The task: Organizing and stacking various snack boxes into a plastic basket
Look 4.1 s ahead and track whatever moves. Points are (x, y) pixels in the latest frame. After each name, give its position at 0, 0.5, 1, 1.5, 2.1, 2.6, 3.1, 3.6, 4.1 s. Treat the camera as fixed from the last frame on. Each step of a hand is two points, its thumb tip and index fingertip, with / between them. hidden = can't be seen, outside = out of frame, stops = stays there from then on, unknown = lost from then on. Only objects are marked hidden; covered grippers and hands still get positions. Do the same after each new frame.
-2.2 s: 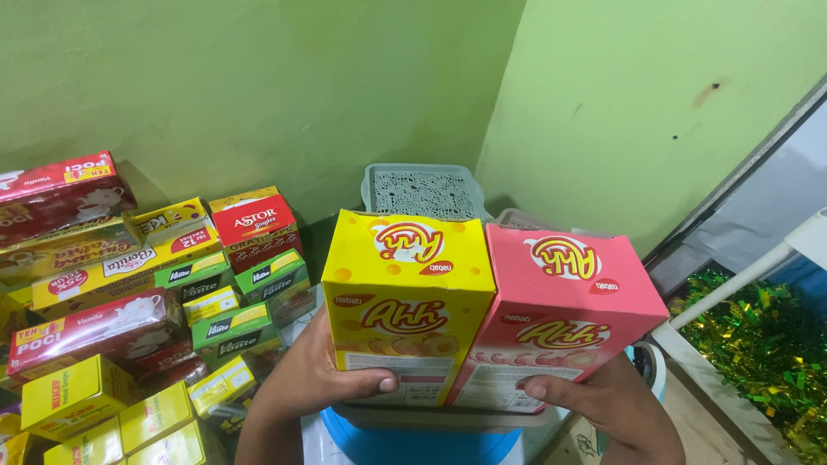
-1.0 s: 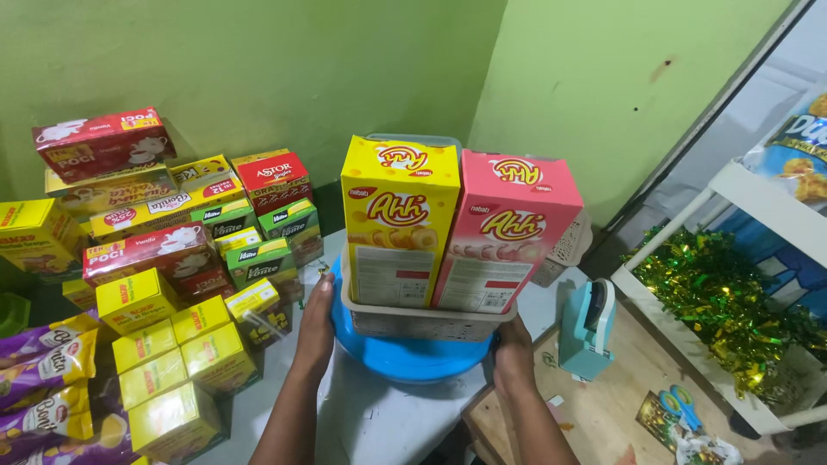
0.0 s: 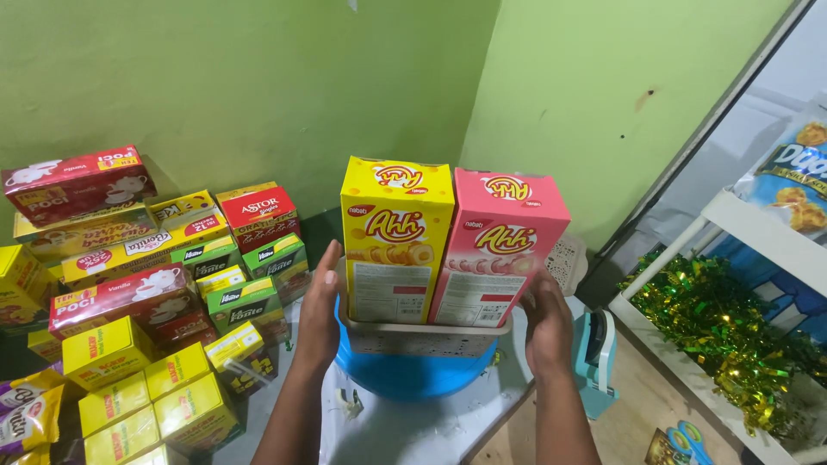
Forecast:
yellow Ahh snack box: (395, 240) (399, 242) (386, 236) (368, 214) (367, 156) (399, 143) (444, 175) (459, 180) (470, 184)
pink Ahh snack box: (499, 249) (499, 249) (488, 252) (456, 261) (410, 253) (360, 227) (370, 193) (381, 180) (392, 175)
beige plastic basket with lace-pattern lid: (420, 341) (422, 337) (420, 339) (413, 336) (435, 315) (410, 289) (411, 281) stops
round blue turntable: (416, 363) (416, 362) (413, 362) (407, 360) (418, 362) (417, 348) (413, 342) (411, 335) (413, 333)
left hand: (331, 274)/(332, 243) (355, 274)/(361, 234) (382, 283)/(345, 225) (391, 302)/(332, 227) (396, 306)/(344, 232) (373, 290)/(298, 222) (371, 288)/(294, 225) (377, 296)/(303, 227) (387, 298)/(314, 228)
right hand: (543, 284)/(530, 264) (517, 294)/(507, 268) (505, 304)/(502, 266) (483, 355)/(489, 282) (476, 359)/(476, 299) (466, 383)/(448, 325) (480, 352)/(478, 295) (478, 356)/(478, 297) (477, 364)/(473, 307)

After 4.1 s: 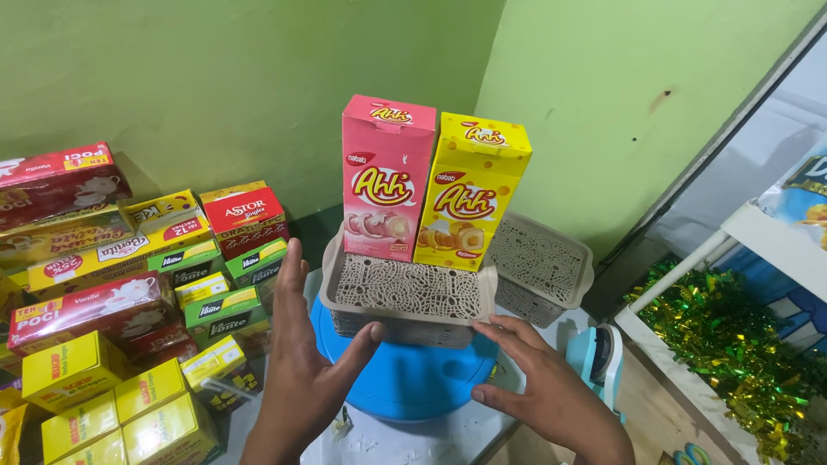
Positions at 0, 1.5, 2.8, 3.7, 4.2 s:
yellow Ahh snack box: (470, 194) (501, 234) (480, 261) (416, 261) (405, 260)
pink Ahh snack box: (385, 181) (441, 178) (515, 152) (522, 247) (517, 257)
beige plastic basket with lace-pattern lid: (408, 294) (421, 292) (418, 291) (428, 349) (425, 355)
round blue turntable: (404, 357) (404, 364) (409, 373) (419, 381) (416, 383)
left hand: (375, 326)/(294, 245) (398, 348)/(410, 307) (383, 358)/(390, 275) (384, 351)/(360, 269) (369, 338)/(355, 267)
right hand: (474, 392)/(471, 327) (437, 443)/(414, 374) (460, 444)/(432, 379) (528, 327)/(541, 291) (506, 332)/(521, 290)

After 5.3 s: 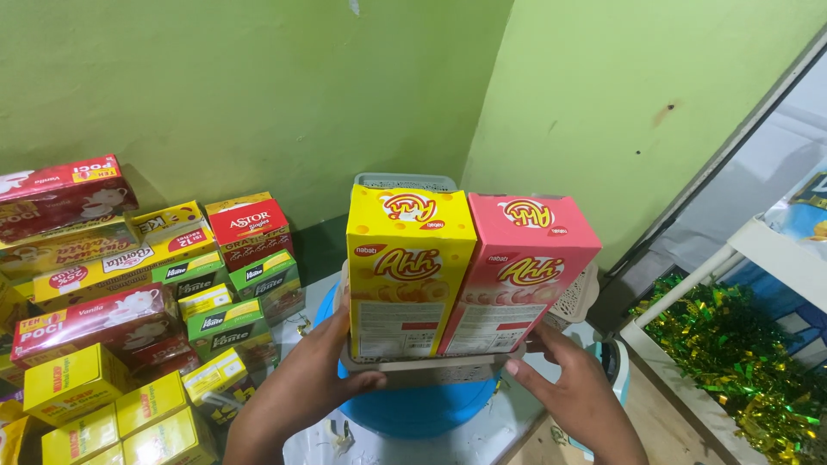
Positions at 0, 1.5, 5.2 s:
yellow Ahh snack box: (406, 274) (389, 267) (375, 155)
pink Ahh snack box: (519, 274) (511, 278) (390, 276)
beige plastic basket with lace-pattern lid: (433, 369) (422, 371) (431, 333)
left hand: (384, 378)/(372, 301) (364, 372)/(369, 316) (354, 356)/(362, 303)
right hand: (507, 357)/(514, 318) (512, 362)/(511, 348) unknown

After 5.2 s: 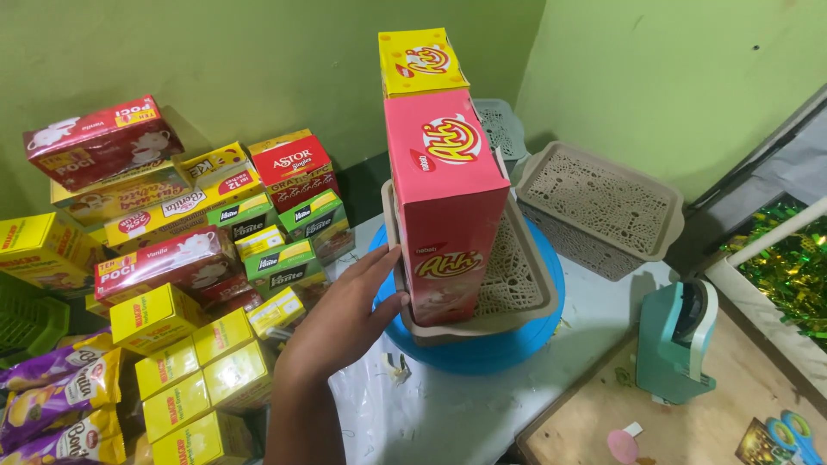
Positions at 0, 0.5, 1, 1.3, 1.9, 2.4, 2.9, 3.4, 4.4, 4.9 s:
yellow Ahh snack box: (420, 71) (420, 71) (420, 71) (420, 71) (420, 71) (420, 71) (436, 64) (479, 104) (561, 146) (580, 185)
pink Ahh snack box: (446, 213) (446, 213) (446, 213) (446, 213) (446, 213) (446, 213) (398, 202) (393, 163) (468, 108) (530, 96)
beige plastic basket with lace-pattern lid: (488, 278) (488, 278) (488, 278) (488, 278) (488, 278) (488, 278) (456, 260) (458, 253) (472, 242) (485, 246)
round blue turntable: (468, 346) (468, 346) (468, 346) (468, 346) (468, 346) (468, 346) (455, 347) (466, 332) (466, 319) (462, 324)
left hand: (406, 296)/(411, 243) (405, 294)/(413, 242) (407, 294)/(417, 246) (411, 293)/(417, 246) (404, 293)/(409, 242) (402, 293)/(412, 240) (362, 280)/(351, 205) (357, 265)/(311, 187) (409, 281)/(407, 224) (410, 286)/(415, 237)

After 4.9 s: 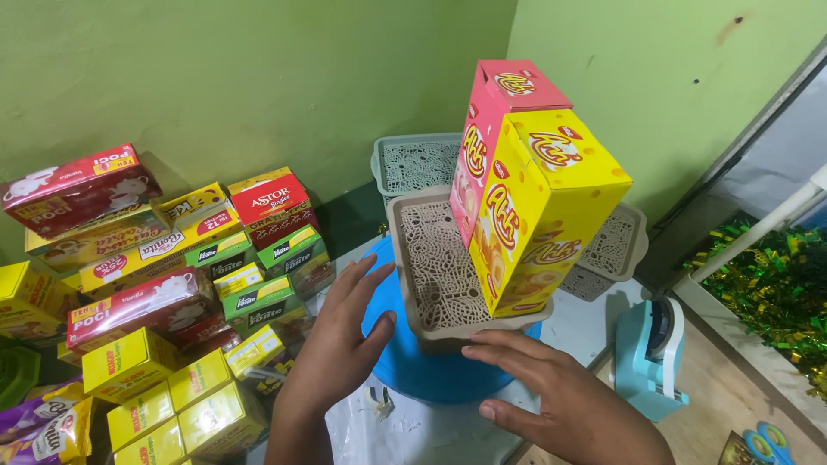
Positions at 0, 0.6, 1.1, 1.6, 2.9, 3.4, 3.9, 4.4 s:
yellow Ahh snack box: (540, 213) (538, 206) (502, 166) (461, 153) (363, 180) (393, 223) (434, 241) (455, 245)
pink Ahh snack box: (488, 136) (473, 144) (408, 154) (374, 185) (458, 263) (526, 257) (566, 231) (575, 210)
beige plastic basket with lace-pattern lid: (459, 274) (455, 275) (444, 276) (437, 279) (427, 347) (437, 342) (468, 337) (465, 336)
round blue turntable: (442, 351) (439, 352) (443, 343) (444, 347) (427, 370) (434, 370) (443, 368) (443, 368)
left hand: (389, 317)/(393, 268) (390, 317)/(393, 269) (388, 321)/(392, 268) (342, 295)/(339, 275) (327, 290)/(306, 266) (331, 295)/(312, 257) (342, 301)/(325, 255) (351, 302)/(346, 259)
right hand: (481, 407)/(459, 355) (511, 381)/(491, 334) (525, 370)/(510, 321) (518, 371)/(501, 323) (525, 376)/(509, 319) (552, 360)/(536, 320) (567, 353)/(560, 311) (555, 363)/(547, 317)

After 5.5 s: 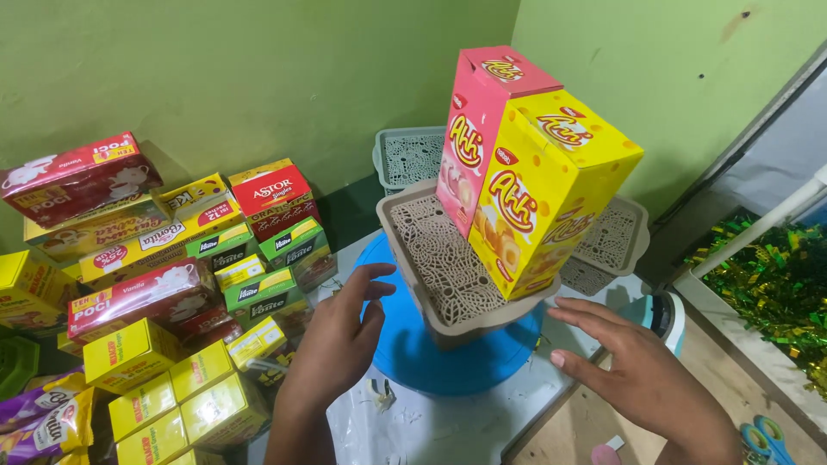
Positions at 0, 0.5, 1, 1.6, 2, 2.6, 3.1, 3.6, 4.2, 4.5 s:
yellow Ahh snack box: (543, 196) (525, 172) (514, 160) (506, 156) (507, 151) (510, 151) (510, 150) (511, 152) (549, 200) (543, 214)
pink Ahh snack box: (481, 132) (444, 137) (422, 143) (409, 148) (408, 149) (413, 148) (413, 149) (412, 148) (484, 136) (505, 129)
left hand: (376, 303)/(395, 271) (378, 304)/(392, 268) (370, 281)/(348, 238) (361, 302)/(369, 251) (391, 313)/(380, 271) (393, 312)/(388, 274) (393, 313)/(388, 273) (375, 307)/(360, 259) (352, 296)/(353, 259) (355, 296)/(355, 258)
right hand: (555, 359)/(544, 314) (529, 368)/(513, 316) (518, 361)/(502, 312) (485, 324)/(509, 266) (493, 310)/(502, 284) (498, 307)/(506, 284) (500, 306)/(507, 283) (516, 311)/(515, 276) (576, 308)/(560, 294) (562, 297)/(542, 290)

